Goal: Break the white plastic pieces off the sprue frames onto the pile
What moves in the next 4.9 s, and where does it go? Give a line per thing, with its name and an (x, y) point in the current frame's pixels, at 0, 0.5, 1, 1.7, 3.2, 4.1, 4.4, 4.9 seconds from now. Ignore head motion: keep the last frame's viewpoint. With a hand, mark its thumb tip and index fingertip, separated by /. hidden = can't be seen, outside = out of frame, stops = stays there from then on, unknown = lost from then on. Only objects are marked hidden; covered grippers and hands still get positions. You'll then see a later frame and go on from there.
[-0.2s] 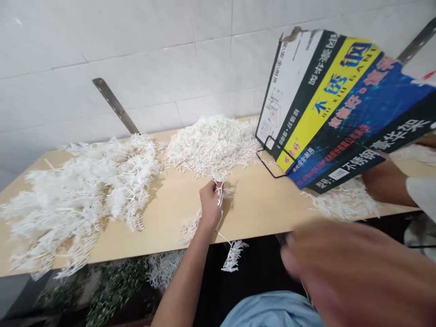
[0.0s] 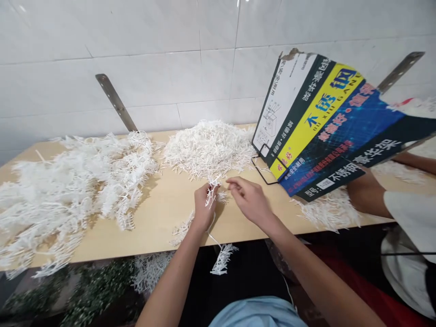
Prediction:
white branching plastic sprue frame: (208, 213) (212, 217) (220, 220) (220, 218) (227, 218) (220, 210) (220, 212) (214, 212)
left hand: (218, 185)/(216, 197) (218, 186)/(220, 198) (221, 193)/(222, 197) (219, 197)/(223, 200) (226, 199)/(228, 200) (223, 185)/(224, 194) (220, 187)/(219, 200) (218, 185)/(223, 189)
right hand: (232, 186)/(225, 183) (263, 203)/(266, 216) (254, 198)/(254, 189) (236, 162)/(230, 173) unknown

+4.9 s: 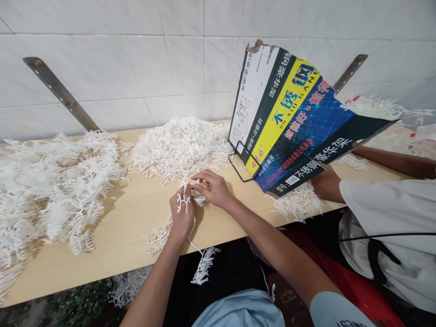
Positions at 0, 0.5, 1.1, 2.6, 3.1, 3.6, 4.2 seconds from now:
white branching plastic sprue frame: (187, 218) (183, 218) (188, 220) (197, 214) (192, 215) stops
left hand: (190, 188)/(197, 192) (189, 187)/(198, 188) (201, 192)/(196, 178) (210, 191)/(210, 198) (205, 188)/(202, 201) (205, 189)/(201, 186) (210, 191)/(202, 178)
right hand: (196, 183)/(192, 179) (229, 170)/(226, 169) (268, 254)/(254, 249) (204, 186)/(204, 188) (214, 171)/(212, 162) (215, 169)/(213, 159) (206, 182)/(214, 193)

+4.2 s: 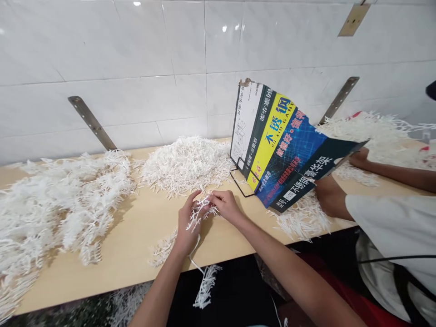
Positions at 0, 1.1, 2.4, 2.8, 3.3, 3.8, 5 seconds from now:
left hand: (211, 204)/(205, 191) (213, 210)/(209, 201) (211, 204)/(210, 213) (215, 209)/(205, 223) (211, 207)/(207, 219) (205, 202)/(204, 212) (207, 204)/(200, 219)
right hand: (208, 195)/(216, 206) (220, 182)/(217, 192) (208, 195)/(206, 198) (220, 182)/(217, 188) (212, 190)/(211, 195) (203, 200)/(201, 202) (216, 181)/(211, 186)

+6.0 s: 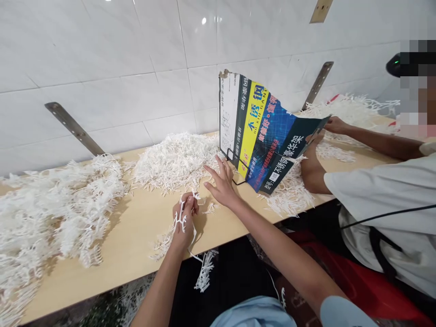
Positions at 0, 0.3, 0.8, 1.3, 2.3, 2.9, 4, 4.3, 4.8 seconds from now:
white branching plastic sprue frame: (185, 229) (156, 245) (147, 257) (205, 253) (228, 251) (228, 234) (225, 232) (224, 231) (230, 232)
left hand: (194, 195)/(197, 204) (171, 213)/(176, 209) (102, 244)/(124, 226) outside/(241, 325) (220, 221)/(215, 215) (209, 210)/(210, 209) (204, 210)/(207, 218) (202, 211)/(207, 219) (207, 216)/(212, 223)
right hand: (205, 184)/(204, 168) (198, 217)/(188, 199) (179, 255)/(166, 243) (202, 242)/(201, 225) (215, 220)/(212, 202) (207, 211)/(209, 213) (209, 209)/(213, 212) (212, 214)/(208, 212) (217, 201)/(220, 205)

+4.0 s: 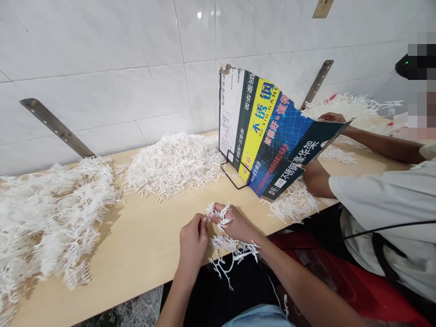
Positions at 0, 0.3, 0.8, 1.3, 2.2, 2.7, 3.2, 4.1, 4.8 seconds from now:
white branching plastic sprue frame: (228, 243) (226, 241) (233, 241) (233, 240) (227, 229) (224, 234) (222, 229) (231, 227) (223, 239)
left hand: (204, 218)/(207, 227) (202, 219)/(207, 228) (208, 225)/(213, 232) (200, 196)/(200, 181) (192, 204)/(196, 205) (208, 203)/(210, 213) (206, 205)/(210, 214) (202, 210)/(206, 217) (206, 206)/(211, 212)
right hand: (210, 216)/(214, 220) (213, 222)/(209, 220) (218, 208)/(221, 211) (215, 203)/(221, 212) (219, 199)/(219, 207) (210, 209)/(211, 215) (215, 202)/(214, 209) (222, 196)/(224, 206) (211, 208)/(217, 217)

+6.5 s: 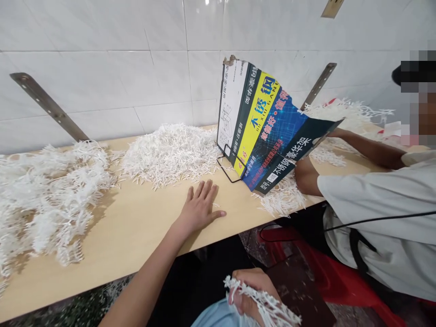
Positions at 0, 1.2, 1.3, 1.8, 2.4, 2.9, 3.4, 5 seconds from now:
white branching plastic sprue frame: (262, 302) (213, 221) (208, 223) (202, 221) (208, 219) (206, 217) (197, 221) (215, 222)
left hand: (221, 207)/(216, 184) (193, 201)/(195, 208) (193, 200)/(195, 207) (190, 202)/(193, 199) (193, 205)/(187, 220) (186, 196)/(179, 182) (184, 209)/(187, 217) (196, 196)/(199, 187)

